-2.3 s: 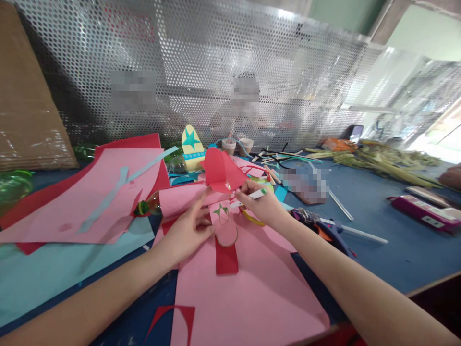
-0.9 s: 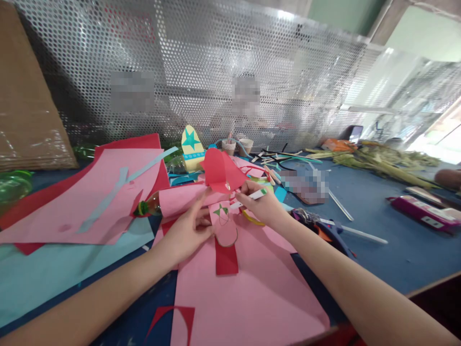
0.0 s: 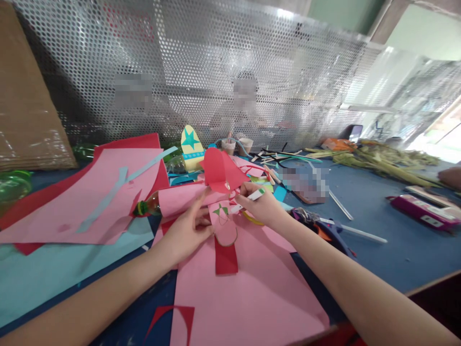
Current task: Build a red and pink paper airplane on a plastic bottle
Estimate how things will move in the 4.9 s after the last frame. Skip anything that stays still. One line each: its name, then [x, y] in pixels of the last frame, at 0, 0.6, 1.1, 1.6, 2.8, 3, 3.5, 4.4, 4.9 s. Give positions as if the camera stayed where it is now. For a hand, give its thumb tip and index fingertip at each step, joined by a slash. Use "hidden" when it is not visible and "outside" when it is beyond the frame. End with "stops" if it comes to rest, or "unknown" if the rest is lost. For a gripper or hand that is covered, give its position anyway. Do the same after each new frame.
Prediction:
right hand: [237, 198]/[245, 202] [238, 198]/[245, 203] [237, 199]/[244, 203] [237, 198]/[244, 203] [238, 197]/[246, 202] [240, 193]/[248, 199] [229, 196]/[241, 202] [227, 200]/[238, 205] [226, 200]/[237, 205]

